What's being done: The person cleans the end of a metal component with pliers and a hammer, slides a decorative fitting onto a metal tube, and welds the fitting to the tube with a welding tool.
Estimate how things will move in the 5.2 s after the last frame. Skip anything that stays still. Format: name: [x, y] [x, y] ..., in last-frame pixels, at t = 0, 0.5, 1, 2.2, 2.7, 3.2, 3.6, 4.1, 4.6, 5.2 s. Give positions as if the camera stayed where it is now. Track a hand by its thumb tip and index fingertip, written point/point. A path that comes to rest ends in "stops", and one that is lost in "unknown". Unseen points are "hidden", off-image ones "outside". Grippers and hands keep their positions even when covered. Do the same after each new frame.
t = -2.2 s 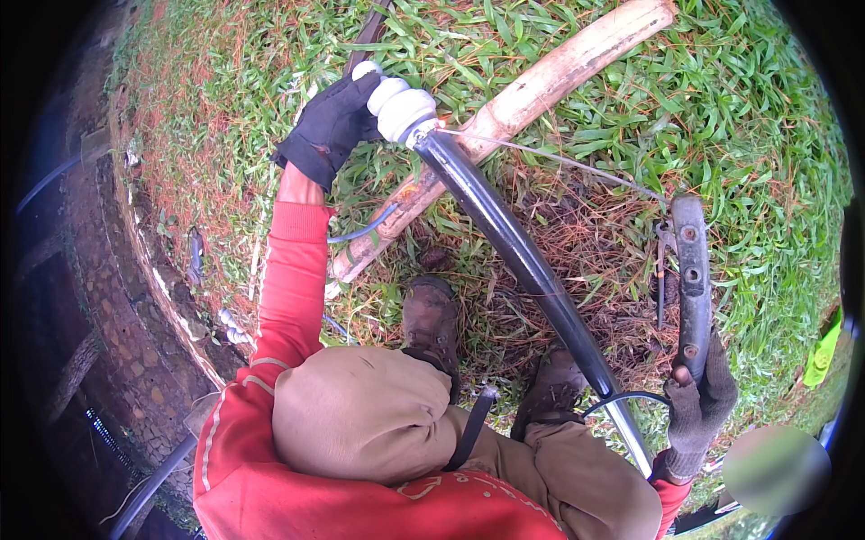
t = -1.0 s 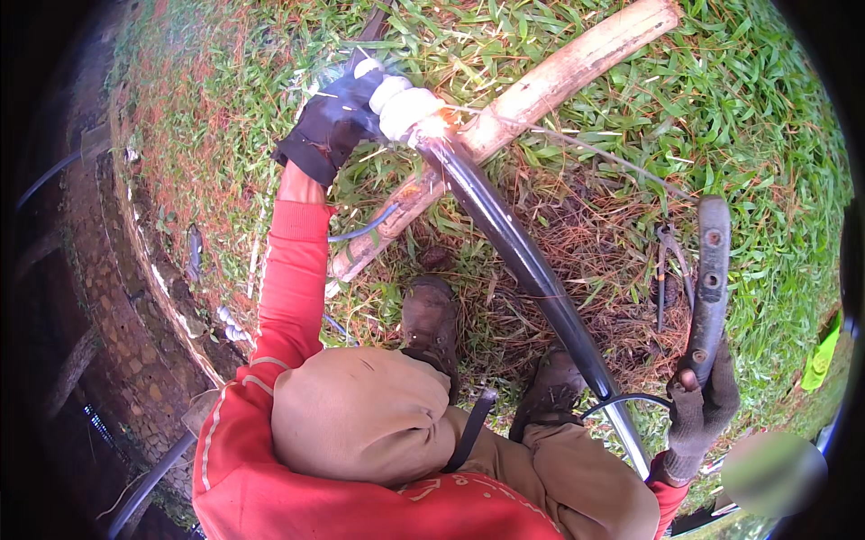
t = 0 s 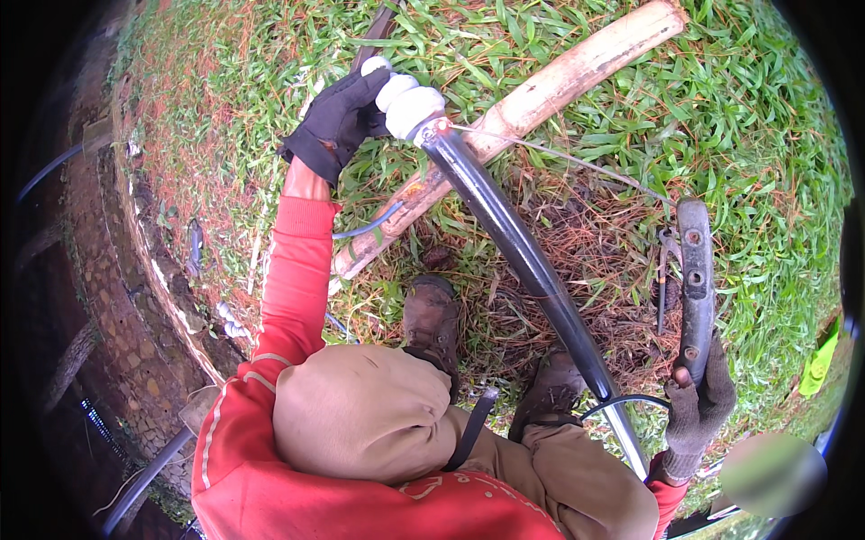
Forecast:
welding electrode holder: [696, 289] [693, 287] [691, 282] [582, 389] [581, 378] [601, 373] [621, 381] [607, 367] [613, 372] [601, 374]
white decorative fitting: [406, 104] [403, 103] [404, 103] [453, 79] stops
left hand: [379, 74]/[391, 69] [375, 77]/[390, 76] [370, 84]/[387, 71] [410, 58]/[409, 55] [400, 48]/[401, 53] [402, 56]/[402, 56] stops
right hand: [679, 376]/[704, 331] [678, 372]/[700, 332] [680, 366]/[701, 325] [618, 461]/[603, 466] [618, 454]/[605, 457] [617, 453]/[629, 448] [622, 465]/[661, 461] [619, 450]/[632, 451] [625, 454]/[640, 460] [624, 453]/[629, 455]

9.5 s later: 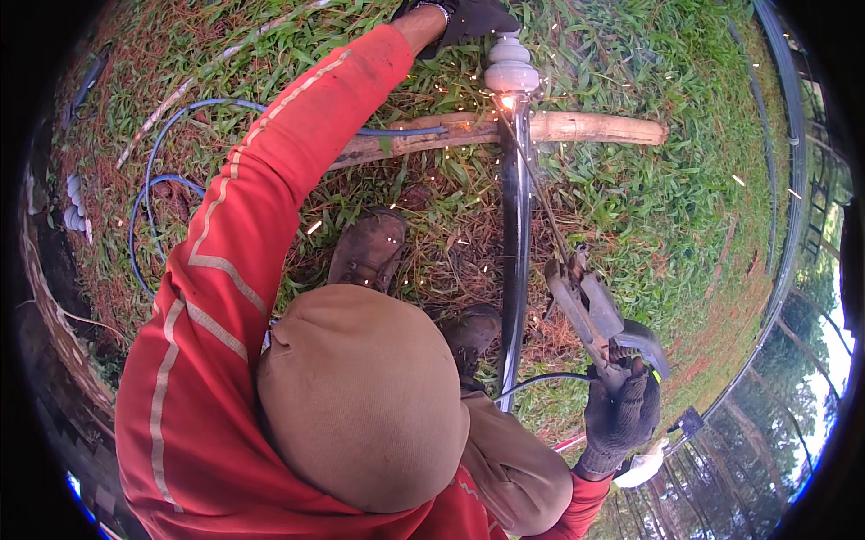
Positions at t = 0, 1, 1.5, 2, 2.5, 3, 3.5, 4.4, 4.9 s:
welding electrode holder: [593, 321] [595, 310] [584, 321] [603, 311] [603, 309] [603, 306] [636, 308] [666, 304] [664, 300]
left hand: [506, 25]/[497, 27] [504, 32]/[498, 29] [499, 29]/[496, 28] [499, 31]/[498, 27] [498, 31]/[497, 27] [498, 34]/[499, 28] [494, 37]/[495, 28] [521, 51]/[519, 33] [516, 46]/[514, 41]
right hand: [600, 370]/[637, 353] [598, 366]/[638, 348] [594, 369]/[636, 347] [600, 366]/[643, 348] [599, 365]/[642, 345] [600, 363]/[642, 345] [611, 366]/[657, 350] [624, 359]/[664, 351] [623, 358]/[662, 347]

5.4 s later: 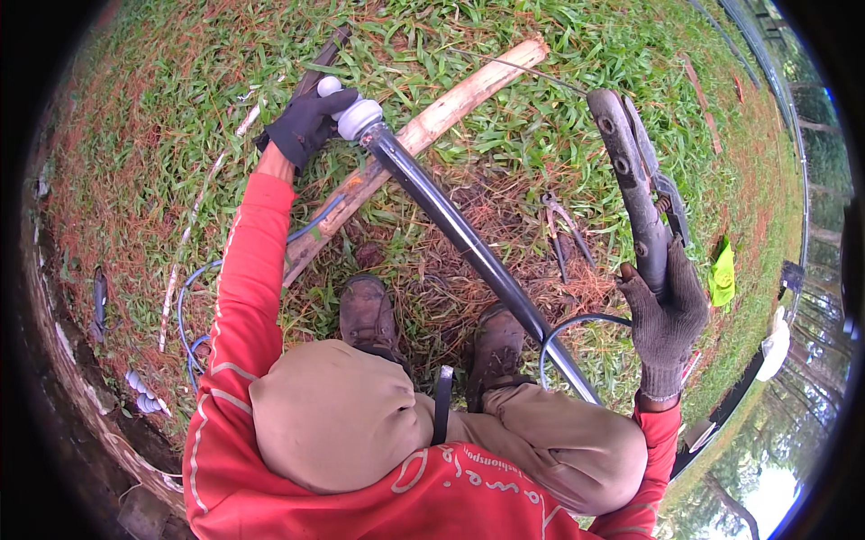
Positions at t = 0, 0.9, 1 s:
welding electrode holder: [637, 192] [646, 168] [665, 179]
left hand: [352, 92]/[353, 89] [353, 99]/[333, 91] [326, 100]/[311, 118]
right hand: [624, 278]/[658, 240] [639, 259]/[663, 224] [654, 267]/[674, 237]

